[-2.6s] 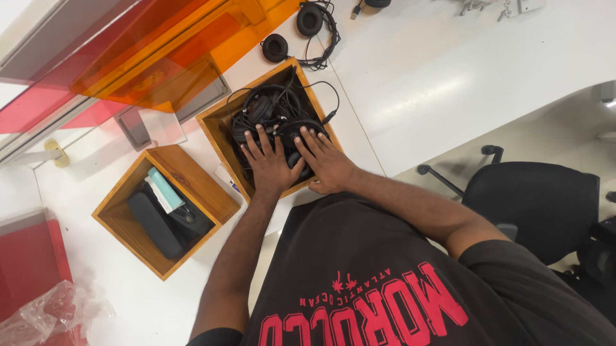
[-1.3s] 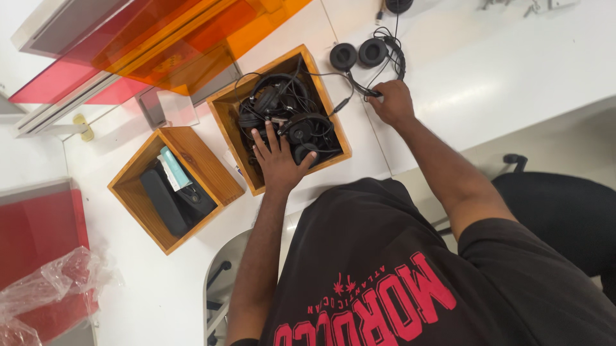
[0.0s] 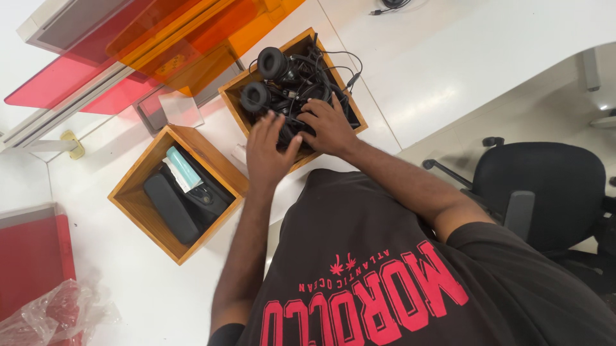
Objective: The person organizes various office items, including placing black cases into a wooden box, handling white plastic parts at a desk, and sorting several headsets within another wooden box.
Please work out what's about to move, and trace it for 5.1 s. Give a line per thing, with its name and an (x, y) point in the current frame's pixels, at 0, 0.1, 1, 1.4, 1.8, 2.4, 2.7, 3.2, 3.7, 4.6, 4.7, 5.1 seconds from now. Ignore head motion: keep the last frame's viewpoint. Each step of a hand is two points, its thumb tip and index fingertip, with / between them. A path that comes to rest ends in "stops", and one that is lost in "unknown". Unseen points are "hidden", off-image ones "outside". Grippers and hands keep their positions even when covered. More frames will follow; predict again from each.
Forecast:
wooden box of headsets: (293, 104) (293, 104) (293, 104) (293, 104) (293, 104) (293, 104) (293, 104) (293, 104) (299, 118) (291, 105) (297, 100) (334, 73)
black headset with cable: (394, 3) (394, 3) outside outside (401, 9) (391, 41) (273, 84) (233, 117) stops
left hand: (300, 139)/(282, 117) (302, 124)/(279, 97) (324, 96)/(294, 72) (323, 96)/(295, 74) (324, 96)/(296, 73) (305, 98)/(286, 79) (277, 116)/(253, 92) (289, 123)/(275, 103) (287, 138)/(267, 117) (272, 155)/(251, 144) (277, 150)/(256, 138) (307, 122)/(285, 111)
right hand: (302, 135)/(301, 120) (303, 138)/(302, 120) (391, 1)/outside (376, 30)/outside (372, 75)/(370, 55) (352, 113)/(361, 82) (311, 142)/(287, 122) (311, 170)/(296, 150) (338, 175)/(341, 154) (355, 120)/(354, 97) (361, 114)/(361, 93) (394, 88)/(400, 75)

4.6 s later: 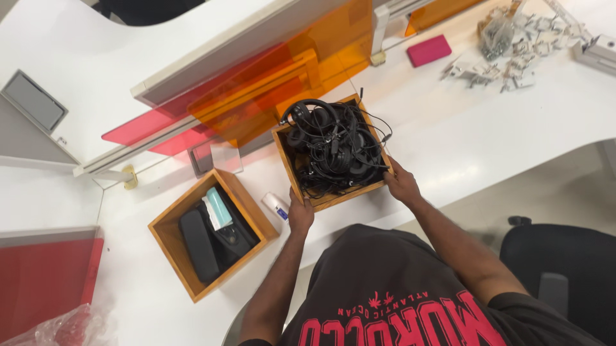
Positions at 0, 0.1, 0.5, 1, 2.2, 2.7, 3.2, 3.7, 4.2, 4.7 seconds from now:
wooden box of headsets: (333, 154) (339, 150) (373, 132) (391, 127) (252, 164) stops
left hand: (307, 198)/(289, 185) (312, 193)/(294, 181) (341, 172)/(322, 162) (358, 174)/(345, 170) (205, 265)/(172, 257) (202, 257)/(166, 255) (182, 265)/(171, 254) (179, 272)/(177, 265) stops
right hand: (387, 173)/(387, 154) (392, 169)/(393, 152) (423, 151)/(427, 141) (447, 144)/(450, 146) (215, 266)/(208, 236) (220, 262)/(216, 231) (219, 258)/(206, 235) (214, 263)/(197, 237) (216, 264)/(199, 237) (215, 257)/(206, 236)

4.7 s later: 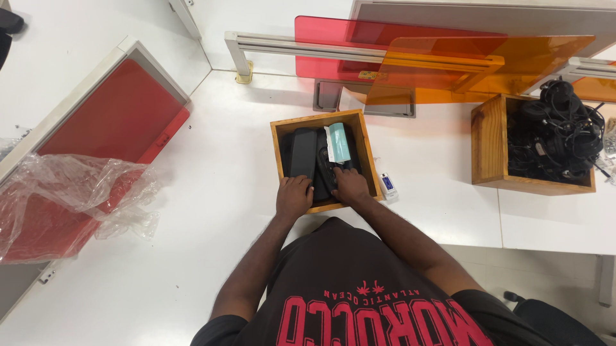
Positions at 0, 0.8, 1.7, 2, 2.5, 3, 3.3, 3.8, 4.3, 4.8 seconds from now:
white remote with blue label: (387, 185) (387, 185) (387, 185) (387, 185) (387, 185) (387, 185) (387, 185) (387, 185) (376, 178) (390, 191)
right hand: (333, 194)/(336, 171) (340, 189)/(338, 168) (333, 194)/(335, 171) (333, 192)/(335, 173) (332, 192)/(336, 176) (333, 194)/(336, 177) (354, 182)/(356, 178) (380, 195)/(394, 181) (370, 193)/(385, 186) (389, 200)/(394, 197)

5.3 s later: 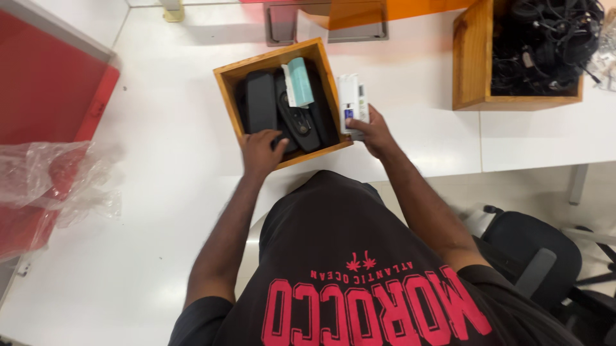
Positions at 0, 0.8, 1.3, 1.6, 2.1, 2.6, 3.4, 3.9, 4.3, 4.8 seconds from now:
wooden box of black cases: (282, 104) (282, 104) (282, 104) (282, 104) (282, 104) (282, 104) (275, 95) (230, 66) stops
white remote with blue label: (347, 104) (275, 121) (288, 121) (232, 84) stops
white remote with display: (361, 104) (315, 116) (301, 105) (244, 61) stops
left hand: (286, 140)/(280, 131) (266, 123)/(277, 114) (293, 128)/(287, 113) (305, 139)/(300, 137) (310, 145)/(308, 138) (315, 143)/(307, 134) (301, 147)/(291, 142) (269, 110)/(256, 103) (269, 98)/(256, 105) (270, 99)/(256, 104)
right hand: (347, 120)/(349, 108) (315, 112)/(309, 114) (309, 125)/(306, 114) (301, 132)/(301, 131) (306, 137)/(308, 134) (301, 130)/(302, 125) (313, 144)/(341, 100) (325, 140)/(328, 122) outside (510, 78)/(422, 53)

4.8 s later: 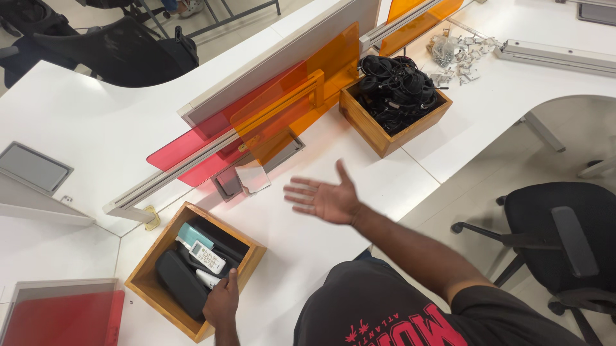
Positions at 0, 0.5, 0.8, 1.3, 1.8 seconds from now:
wooden box of headsets: (395, 108) (395, 108) (395, 108) (395, 108) (380, 105)
left hand: (234, 270)/(229, 281) (230, 273)/(226, 285) (226, 273)/(224, 285) (266, 244)/(230, 249) (344, 237)/(333, 238)
right hand: (343, 157)/(292, 178) (310, 232)/(307, 243) (331, 228)/(329, 235) (382, 147)/(385, 144) (357, 152)/(364, 150)

